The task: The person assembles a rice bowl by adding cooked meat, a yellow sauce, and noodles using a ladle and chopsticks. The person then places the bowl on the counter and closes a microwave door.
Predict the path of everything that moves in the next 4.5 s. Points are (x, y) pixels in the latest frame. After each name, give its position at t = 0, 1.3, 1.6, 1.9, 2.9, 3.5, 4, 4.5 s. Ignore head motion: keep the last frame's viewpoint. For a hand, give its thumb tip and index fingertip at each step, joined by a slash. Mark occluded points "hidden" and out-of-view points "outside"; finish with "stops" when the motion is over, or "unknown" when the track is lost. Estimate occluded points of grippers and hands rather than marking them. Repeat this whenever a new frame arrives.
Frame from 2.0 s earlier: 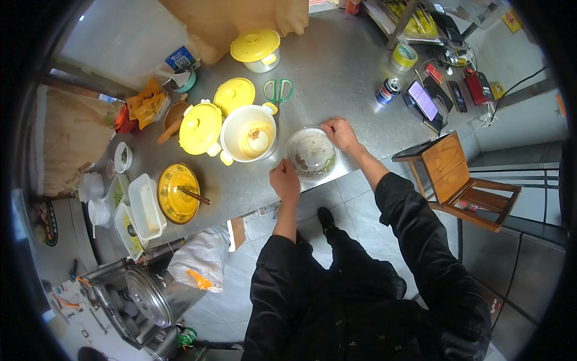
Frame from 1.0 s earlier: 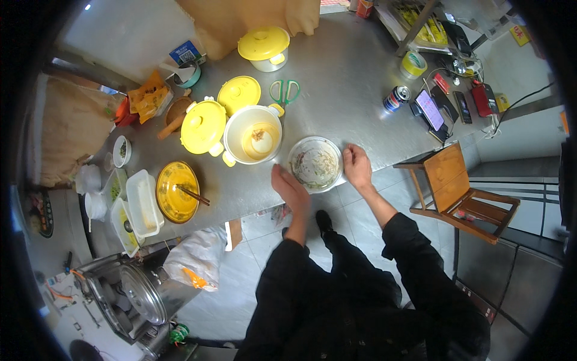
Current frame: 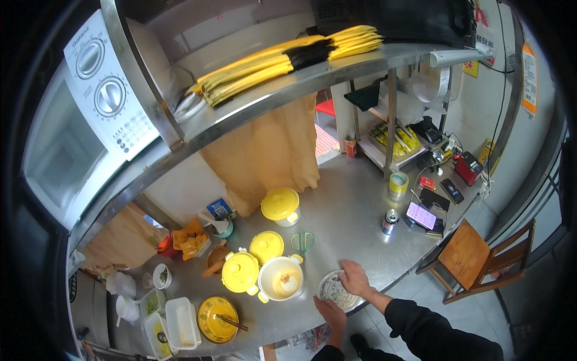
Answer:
white plastic bowl of food: (340, 292) (291, 343) (240, 346) (91, 285) (78, 163) (67, 172) (67, 172) hidden
clear round plastic lid: (340, 291) (289, 341) (236, 344) (83, 276) (75, 154) (64, 164) (64, 164) hidden
left hand: (327, 300)/(317, 296) (248, 349)/(269, 337) (187, 357)/(217, 343) outside outside outside unknown
right hand: (343, 276)/(347, 263) (308, 331)/(299, 331) (268, 333)/(260, 326) (102, 252)/(116, 241) (88, 126)/(96, 143) (136, 96)/(145, 99) (125, 105)/(130, 101) (409, 348)/(410, 348)

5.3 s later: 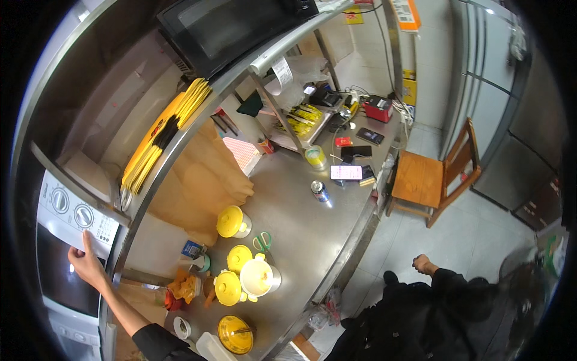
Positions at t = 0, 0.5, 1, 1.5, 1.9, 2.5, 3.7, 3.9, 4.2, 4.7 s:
white microwave door with dark window: (68, 273) (93, 247) stops
left hand: (78, 234)/(80, 249) (242, 215)/(252, 216) (258, 138)/(257, 122) (325, 189)/(331, 198) (348, 322)/(346, 329) (337, 307)/(340, 313) (348, 311)/(346, 308) (349, 307)/(347, 308) stops
right hand: (412, 263)/(414, 268) (426, 243)/(427, 246) (427, 270)/(425, 271) (434, 273)/(431, 277) (434, 265)/(433, 267) (416, 250)/(416, 256) (426, 260)/(426, 265) stops

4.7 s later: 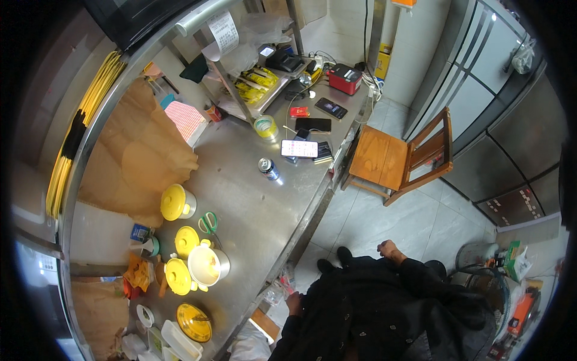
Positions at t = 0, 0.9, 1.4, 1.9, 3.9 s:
left hand: (302, 292)/(299, 296) (298, 293)/(299, 296) (299, 295)/(300, 296) (304, 297)/(301, 296) (309, 229)/(308, 233)
right hand: (377, 247)/(377, 251) (377, 246)/(377, 251) (376, 246)/(378, 251) (376, 247)/(377, 252) (374, 174)/(370, 174)

